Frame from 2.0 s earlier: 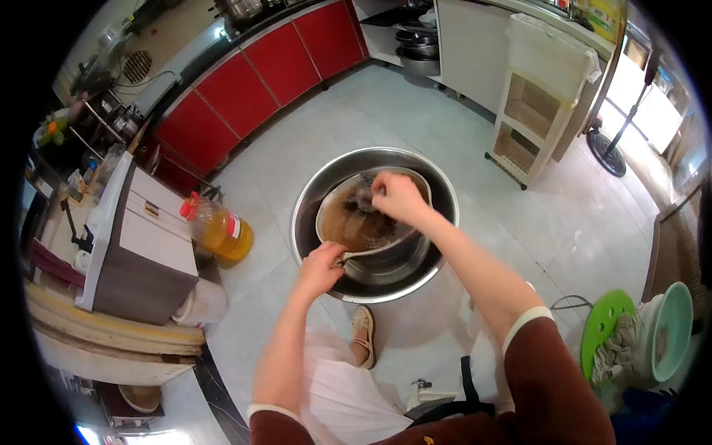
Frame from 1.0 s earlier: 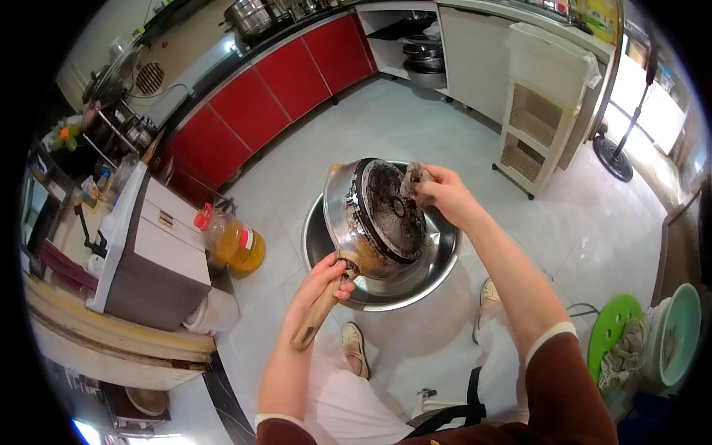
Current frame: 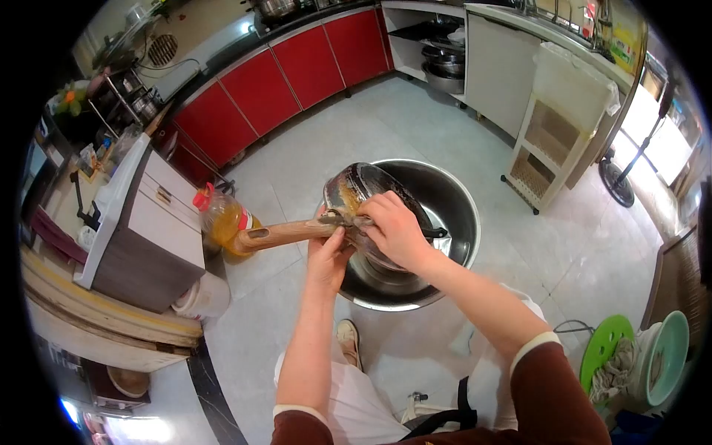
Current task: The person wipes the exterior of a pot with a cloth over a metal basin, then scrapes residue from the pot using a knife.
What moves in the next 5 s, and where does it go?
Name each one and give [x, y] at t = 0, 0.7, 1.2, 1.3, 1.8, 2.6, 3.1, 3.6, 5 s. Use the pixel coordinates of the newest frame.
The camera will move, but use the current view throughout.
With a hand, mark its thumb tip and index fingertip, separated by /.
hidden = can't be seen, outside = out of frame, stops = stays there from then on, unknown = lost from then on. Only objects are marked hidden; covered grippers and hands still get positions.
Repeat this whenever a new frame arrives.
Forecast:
scorched steel pot with wooden handle: [362, 206] [367, 233] [375, 227] [376, 226] [374, 229] [371, 232] [378, 228] [385, 225] [392, 227]
gray cleaning cloth: [363, 221] [356, 189] [375, 157] [373, 159] [386, 195] [384, 188] hidden hidden hidden
small black-handled knife: [428, 233] [431, 215] [366, 152] [364, 153] [411, 230] [382, 190] [450, 211] [471, 202] [473, 201]
left hand: [340, 228]/[328, 207] [345, 217]/[331, 190] [347, 208]/[336, 185] [347, 207]/[334, 183] [348, 205]/[335, 181] [336, 199]/[329, 183] [347, 201]/[344, 186] [358, 208]/[350, 192] [364, 209]/[358, 193]
right hand: [364, 225]/[362, 212] [368, 207]/[366, 189] [381, 160]/[381, 157] [380, 164]/[380, 159] [393, 181]/[375, 181] [389, 202]/[382, 181] [394, 202]/[406, 202] [413, 189]/[424, 193] [419, 195]/[430, 196]

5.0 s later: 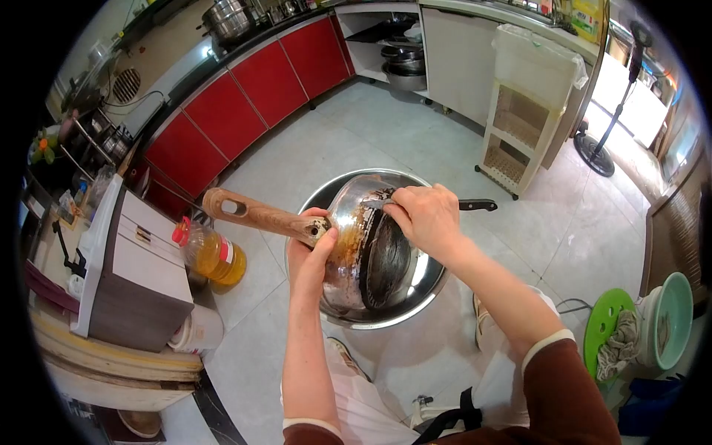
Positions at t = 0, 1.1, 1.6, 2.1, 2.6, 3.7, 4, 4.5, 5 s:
small black-handled knife: [445, 205] [443, 208] [446, 207] [439, 210] [435, 217] [438, 228] [436, 222] stops
left hand: [333, 231]/[325, 215] [336, 230]/[326, 214] [351, 237]/[329, 216] [349, 233]/[330, 217] [349, 232]/[328, 215] [351, 235]/[329, 217] [350, 234]/[328, 214] [348, 232]/[326, 214] [345, 231]/[323, 213]
right hand: [388, 208]/[400, 207] [384, 213]/[397, 212] [386, 209]/[401, 210] [379, 215]/[394, 215] [375, 225]/[390, 222] [377, 231]/[394, 231] [373, 228]/[390, 227] [371, 232]/[388, 230] [376, 227]/[393, 225]

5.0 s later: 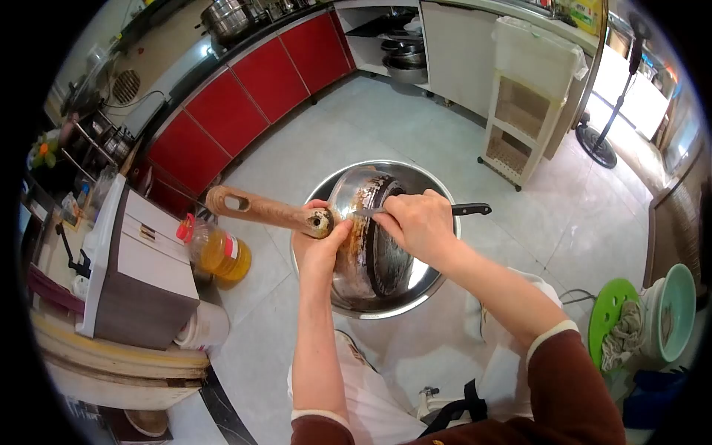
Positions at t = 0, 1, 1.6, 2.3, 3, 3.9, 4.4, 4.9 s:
left hand: [348, 221]/[327, 204] [347, 223]/[327, 206] [348, 224]/[328, 203] [325, 207]/[331, 206] [322, 202]/[329, 202] [318, 209]/[326, 207] [323, 206]/[328, 205] [327, 202]/[332, 201]
right hand: [379, 217]/[396, 215] [377, 211]/[395, 212] [373, 204]/[390, 207] [379, 212]/[396, 216] [377, 205]/[394, 209] [385, 186]/[396, 188] [380, 194]/[394, 196] [375, 201]/[391, 201]

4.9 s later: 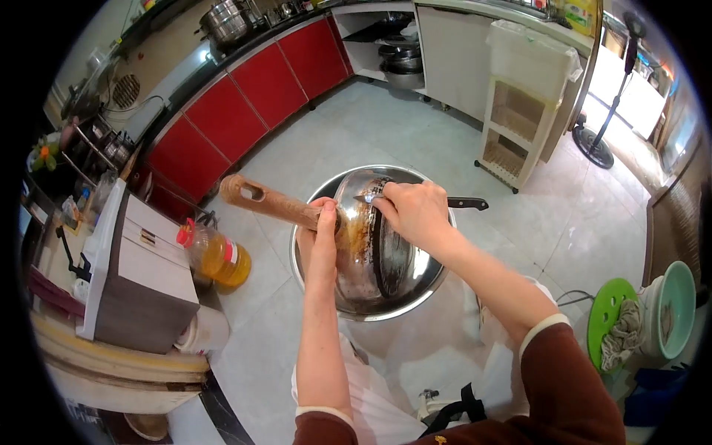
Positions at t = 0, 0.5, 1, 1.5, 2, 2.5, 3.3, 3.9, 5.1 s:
small black-handled knife: [436, 201] [437, 201] [436, 203] [436, 206] [437, 204] [437, 206] [432, 221] [439, 205] [444, 200]
left hand: [329, 204]/[334, 203] [329, 199]/[332, 198] [334, 199]/[337, 199] [336, 199]/[338, 199] [339, 200]/[340, 202] [333, 199]/[336, 200] [332, 194]/[335, 195] [340, 186]/[347, 189] [342, 186]/[349, 191]
right hand: [375, 203]/[391, 202] [374, 204]/[393, 207] [378, 201]/[396, 203] [378, 204]/[394, 206] [379, 200]/[396, 203] [378, 202]/[395, 206] [376, 224]/[393, 224] [382, 212]/[400, 211] [388, 209]/[407, 211]

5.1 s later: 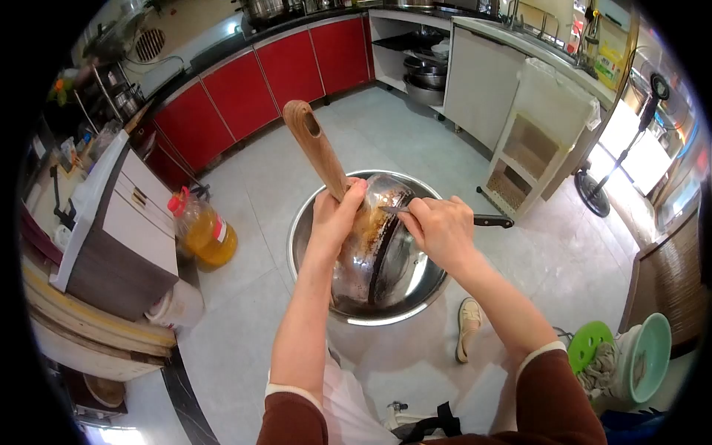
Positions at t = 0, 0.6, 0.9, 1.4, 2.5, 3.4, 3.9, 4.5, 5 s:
small black-handled knife: [458, 218] [456, 223] [456, 214] [456, 222] [450, 228] [450, 230] [448, 227] [443, 234] [433, 231]
left hand: [361, 185]/[365, 191] [365, 184]/[366, 191] [364, 185]/[365, 191] [363, 183]/[365, 189] [358, 181]/[361, 188] [356, 182]/[359, 189] [354, 181]/[359, 189] [356, 182]/[358, 187] [341, 181]/[348, 187]
right hand: [402, 217]/[420, 221] [400, 217]/[413, 217] [405, 207]/[412, 207] [395, 218]/[413, 223] [390, 227]/[407, 230] [394, 213]/[405, 220] [391, 213]/[405, 220] [385, 223]/[401, 228] [377, 223]/[394, 228]

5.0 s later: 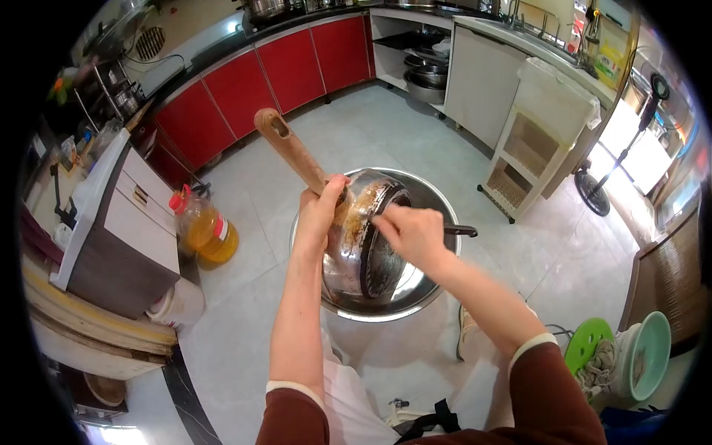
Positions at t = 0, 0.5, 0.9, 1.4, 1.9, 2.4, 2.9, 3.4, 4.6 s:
small black-handled knife: [432, 227] [431, 224] [434, 220] [431, 225] [426, 233] [433, 221] [444, 216] [449, 212] [450, 210]
left hand: [341, 177]/[347, 183] [337, 175]/[345, 184] [338, 173]/[346, 183] [336, 173]/[344, 183] [331, 175]/[340, 183] [343, 174]/[350, 183] [349, 174]/[355, 184] [354, 177]/[358, 186] [355, 179]/[360, 185]
right hand: [376, 219]/[393, 224] [378, 216]/[392, 220] [381, 207]/[397, 215] [377, 214]/[392, 218] [370, 229]/[385, 232] [375, 216]/[391, 219] [388, 205]/[402, 209] [394, 198]/[408, 206] [395, 195]/[406, 200]

